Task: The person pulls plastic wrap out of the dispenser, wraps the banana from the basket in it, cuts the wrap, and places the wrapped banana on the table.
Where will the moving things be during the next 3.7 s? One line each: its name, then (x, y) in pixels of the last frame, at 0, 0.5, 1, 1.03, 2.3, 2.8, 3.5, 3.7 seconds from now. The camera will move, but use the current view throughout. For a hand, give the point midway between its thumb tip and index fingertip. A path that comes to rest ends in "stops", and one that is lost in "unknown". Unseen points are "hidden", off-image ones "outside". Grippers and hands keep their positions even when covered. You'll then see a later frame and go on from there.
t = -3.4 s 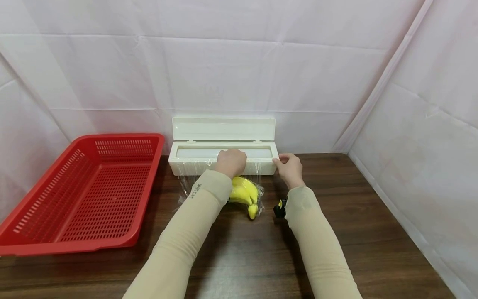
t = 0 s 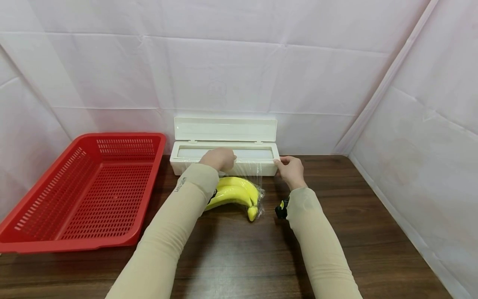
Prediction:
left hand: (240, 160) (237, 163) (235, 162) (235, 162) (221, 163) (219, 165) (216, 166) (214, 165)

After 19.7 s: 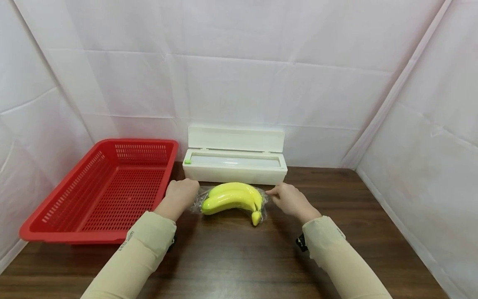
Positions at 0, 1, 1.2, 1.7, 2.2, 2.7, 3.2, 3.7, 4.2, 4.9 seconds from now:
left hand: (200, 193) (200, 194) (202, 193) (206, 189) (222, 184) (231, 192) (233, 196) stops
right hand: (274, 193) (269, 196) (269, 196) (269, 193) (267, 192) (263, 193) (258, 194) stops

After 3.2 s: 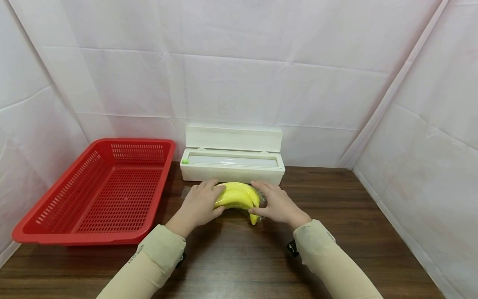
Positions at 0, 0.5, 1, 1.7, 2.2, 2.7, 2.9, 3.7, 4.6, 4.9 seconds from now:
yellow banana bunch: (235, 196) (235, 196) (235, 196) (236, 202) (237, 207) (232, 209) (232, 207) (229, 202) stops
clear plastic wrap sheet: (233, 197) (233, 197) (233, 197) (234, 203) (235, 207) (228, 209) (227, 207) (226, 202) stops
left hand: (231, 196) (231, 195) (231, 195) (233, 195) (245, 202) (250, 210) (250, 209) (246, 202) (243, 197) (243, 198)
right hand: (256, 194) (254, 194) (253, 195) (255, 197) (256, 198) (257, 199) (257, 198) (263, 186) (261, 192) (262, 190)

